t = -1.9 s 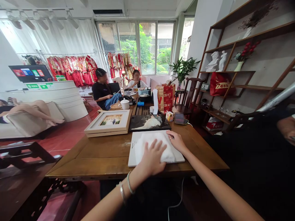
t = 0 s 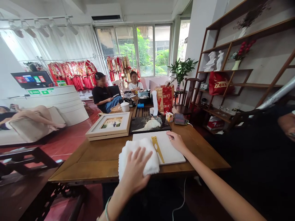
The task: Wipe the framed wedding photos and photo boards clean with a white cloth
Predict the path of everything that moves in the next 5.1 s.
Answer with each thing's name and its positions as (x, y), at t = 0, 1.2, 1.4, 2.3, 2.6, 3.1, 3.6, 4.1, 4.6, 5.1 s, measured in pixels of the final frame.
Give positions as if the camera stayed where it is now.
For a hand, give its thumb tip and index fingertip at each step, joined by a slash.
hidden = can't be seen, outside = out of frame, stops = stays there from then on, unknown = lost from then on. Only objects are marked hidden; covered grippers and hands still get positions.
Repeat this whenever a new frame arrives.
white folded cloth: (138, 159) (159, 158) (158, 152) (165, 161) (156, 146) (156, 146) (155, 147) (151, 135) (140, 149) (140, 143)
left hand: (145, 175)/(152, 153) (174, 176)/(172, 153) (172, 167)/(171, 149) (184, 179)/(178, 154) (170, 157)/(167, 142) (171, 157)/(169, 142) (166, 157)/(166, 142) (158, 143)/(160, 134) (147, 163)/(152, 146) (148, 152)/(152, 140)

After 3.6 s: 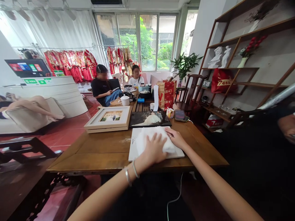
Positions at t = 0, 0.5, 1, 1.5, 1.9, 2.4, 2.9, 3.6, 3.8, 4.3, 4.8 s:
white folded cloth: (154, 142) (150, 130) (139, 144) (140, 138) (138, 131) (142, 151) (146, 131) (152, 145) (151, 133) (156, 139) (163, 154)
left hand: (166, 153)/(166, 138) (158, 138)/(160, 129) (146, 157)/(152, 141) (147, 147)/(152, 135) (148, 138)/(149, 129) (151, 168)/(157, 149) (156, 139)/(157, 128) (165, 156)/(164, 141) (163, 140)/(161, 130) (170, 151)/(169, 137) (181, 171)/(177, 149)

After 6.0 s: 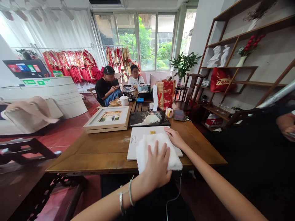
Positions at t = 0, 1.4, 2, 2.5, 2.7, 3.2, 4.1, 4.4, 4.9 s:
white folded cloth: (158, 153) (148, 138) (140, 139) (136, 141) (136, 133) (135, 147) (134, 137) (134, 152) (139, 131)
left hand: (173, 171)/(170, 149) (157, 150)/(158, 135) (146, 150)/(150, 136) (142, 154)/(147, 138) (144, 142)/(147, 130) (141, 159)/(148, 142) (142, 145)/(144, 133) (139, 167)/(148, 147) (148, 137)/(150, 127)

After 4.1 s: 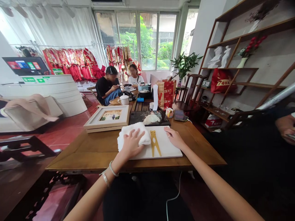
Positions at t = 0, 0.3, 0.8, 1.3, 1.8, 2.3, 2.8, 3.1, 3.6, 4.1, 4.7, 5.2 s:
white folded cloth: (134, 136) (134, 151) (140, 130) (144, 145) (149, 132) (155, 136) (161, 152) (156, 135) (158, 144) (157, 145) (154, 130) (138, 136)
left hand: (142, 145)/(145, 132) (138, 166)/(148, 146) (148, 136)/(150, 127) (151, 160)/(157, 142) (157, 142)/(160, 131) (166, 147)/(167, 135) (175, 171)/(177, 151) (167, 146)/(167, 134) (170, 160)/(171, 143) (169, 160)/(171, 144) (161, 138)/(163, 129) (144, 146)/(150, 134)

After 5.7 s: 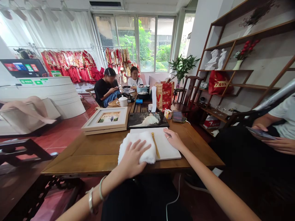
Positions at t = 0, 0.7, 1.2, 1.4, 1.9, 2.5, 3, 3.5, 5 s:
white folded cloth: (137, 149) (138, 145) (142, 146) (144, 136) (149, 140) (152, 143) (153, 131) (158, 147) (154, 152)
left hand: (142, 164)/(151, 146) (143, 158)/(152, 142) (149, 158)/(154, 142) (153, 145)/(155, 133) (158, 154)/(161, 138) (163, 158)/(165, 141) (162, 140)/(162, 129) (170, 164)/(171, 146) (165, 170)/(168, 150)

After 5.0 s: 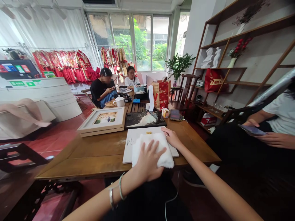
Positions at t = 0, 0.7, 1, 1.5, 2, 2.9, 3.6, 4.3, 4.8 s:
white folded cloth: (152, 151) (142, 131) (136, 137) (136, 150) (140, 131) (150, 146) (152, 136) (154, 141) (150, 132)
left hand: (163, 168)/(166, 149) (151, 138)/(153, 130) (142, 147)/(148, 135) (142, 166)/(151, 148) (149, 139)/(151, 129) (162, 161)/(163, 143) (164, 146)/(164, 134) (166, 156)/(166, 140) (160, 141)/(161, 132)

